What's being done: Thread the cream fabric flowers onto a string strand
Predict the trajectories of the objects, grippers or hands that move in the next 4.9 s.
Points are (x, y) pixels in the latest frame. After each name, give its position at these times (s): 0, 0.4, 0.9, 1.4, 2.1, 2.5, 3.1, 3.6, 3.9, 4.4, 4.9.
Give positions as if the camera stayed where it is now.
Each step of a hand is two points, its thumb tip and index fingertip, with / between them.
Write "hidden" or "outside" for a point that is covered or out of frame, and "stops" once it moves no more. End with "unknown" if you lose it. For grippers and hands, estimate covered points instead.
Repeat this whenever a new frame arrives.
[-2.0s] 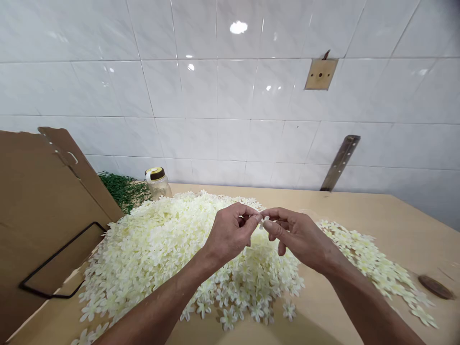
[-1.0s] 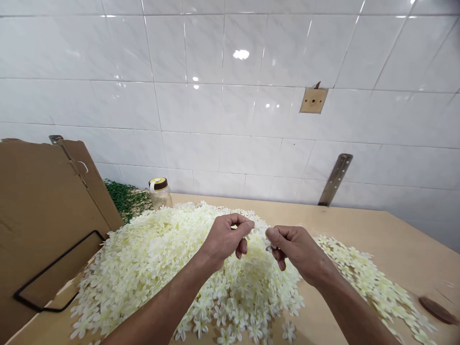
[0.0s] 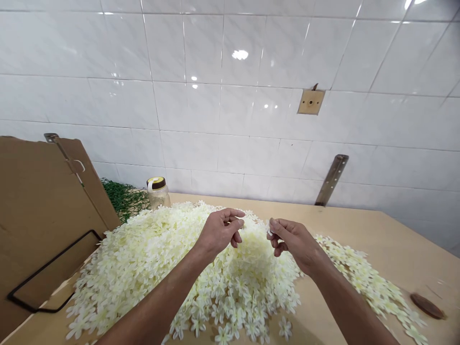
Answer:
cream fabric flower: (268, 232) (256, 229) (257, 232) (270, 228) (258, 233) (264, 229) (267, 228) (256, 231) (258, 231) (257, 235) (259, 230)
left hand: (244, 222)/(245, 217) (256, 227)/(253, 229) (258, 229)/(256, 231) (250, 220)/(248, 224) (258, 225)/(256, 231) (244, 212)/(241, 219) (248, 216)/(245, 225) (258, 227)/(254, 233) (260, 226)/(256, 236) (259, 226)/(253, 235) (261, 227)/(257, 231)
right hand: (271, 221)/(272, 239) (263, 226)/(257, 233) (259, 232)/(257, 240) (271, 222)/(278, 239) (262, 232)/(267, 247) (269, 228)/(269, 237) (270, 222)/(270, 238) (260, 230)/(255, 239) (260, 230)/(264, 243) (262, 229)/(263, 247) (259, 231)/(264, 248)

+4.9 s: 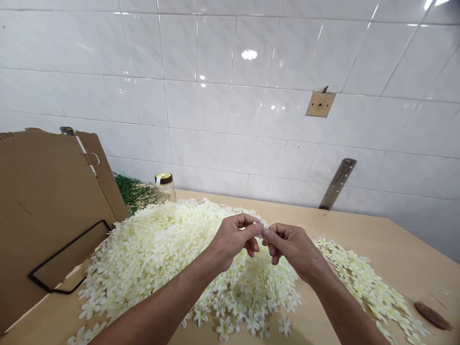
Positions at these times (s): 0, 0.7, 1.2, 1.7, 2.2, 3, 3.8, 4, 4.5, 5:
left hand: (266, 225)/(261, 229) (255, 215)/(249, 221) (261, 223)/(260, 228) (264, 226)/(262, 232) (263, 227)/(261, 228) (257, 218)/(253, 225) (265, 229)/(258, 233) (265, 229)/(259, 235) (264, 227)/(258, 233) (257, 218)/(252, 226)
right hand: (264, 229)/(268, 245) (273, 223)/(272, 238) (265, 227)/(259, 236) (265, 228)/(268, 243) (267, 228)/(266, 244) (262, 230)/(262, 227) (265, 230)/(263, 239) (265, 228)/(268, 244) (267, 227)/(271, 246) (270, 222)/(270, 239)

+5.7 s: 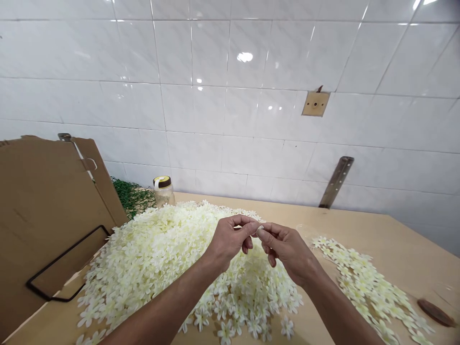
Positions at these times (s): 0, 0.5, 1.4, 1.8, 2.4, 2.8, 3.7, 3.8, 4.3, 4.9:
cream fabric flower: (259, 230) (260, 231) (265, 230) (255, 226) (258, 233) (259, 232) (258, 227) (258, 229) (258, 228) (288, 216)
left hand: (261, 224)/(258, 230) (262, 224)/(262, 232) (247, 212)/(242, 222) (256, 220)/(252, 226) (256, 218)/(257, 230) (258, 221)/(253, 230) (257, 222)/(253, 229) (255, 218)/(251, 227) (256, 217)/(260, 232) (244, 223)/(244, 217)
right hand: (258, 231)/(252, 236) (260, 230)/(267, 247) (268, 221)/(269, 239) (261, 227)/(253, 230) (261, 228)/(266, 245) (263, 226)/(266, 246) (260, 229)/(260, 236) (262, 228)/(263, 237) (264, 226)/(264, 244) (289, 214)/(287, 219)

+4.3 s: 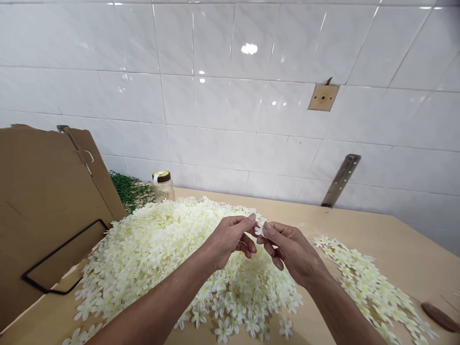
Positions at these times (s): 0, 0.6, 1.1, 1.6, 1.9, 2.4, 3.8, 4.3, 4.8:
cream fabric flower: (259, 226) (292, 214) (346, 222) (321, 238) (320, 239) (339, 247) hidden hidden hidden
cream fabric flower: hidden hidden hidden hidden hidden hidden (292, 242) (288, 247) (289, 251)
left hand: (257, 215)/(261, 230) (244, 221)/(244, 214) outside outside (316, 342)/outside outside (307, 338)/(318, 341) (287, 268)/(293, 273) (295, 245)/(287, 260)
right hand: (265, 224)/(264, 243) (292, 213)/(289, 217) (347, 221)/(345, 227) (322, 243)/(315, 235) (319, 243)/(317, 238) (367, 227)/(360, 232) (295, 240)/(286, 243) (292, 249)/(282, 244) (289, 255)/(283, 247)

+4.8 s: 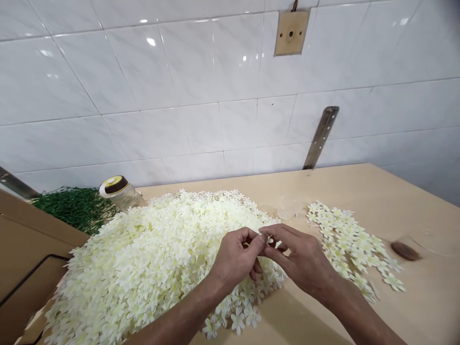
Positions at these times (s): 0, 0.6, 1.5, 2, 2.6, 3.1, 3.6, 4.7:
left hand: (269, 234)/(264, 248) (265, 235)/(260, 253) (265, 237)/(261, 251) (260, 234)/(263, 244) (254, 231)/(254, 235) (259, 231)/(254, 236) (265, 241)/(256, 255) (261, 238)/(259, 247)
right hand: (264, 245)/(259, 237) (263, 247)/(256, 242) (266, 246)/(255, 230) (261, 246)/(268, 261) (261, 242)/(254, 253) (262, 241)/(255, 236) (265, 251)/(251, 232) (265, 253)/(260, 234)

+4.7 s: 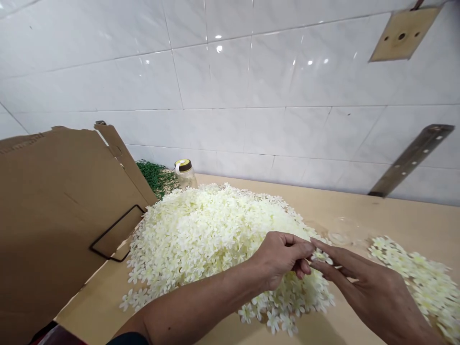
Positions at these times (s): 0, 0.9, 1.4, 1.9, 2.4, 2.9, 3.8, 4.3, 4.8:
cream fabric flower: (321, 256) (314, 252) (313, 248) (320, 256) (315, 253) (315, 249) (319, 259) (318, 252) (318, 245)
left hand: (325, 248)/(315, 256) (316, 236)/(304, 248) (316, 233)/(309, 246) (324, 247)/(308, 261) (319, 243)/(310, 261) (317, 246)/(309, 257) (318, 254)/(313, 266) (336, 257)/(333, 268) (316, 249)/(304, 264)
right hand: (321, 266)/(315, 245) (318, 261)/(309, 239) (320, 256)/(316, 248) (322, 262)/(309, 242) (318, 259)/(320, 271) (315, 258)/(308, 240) (322, 262)/(312, 253) (323, 256)/(319, 257) (322, 264)/(317, 237)

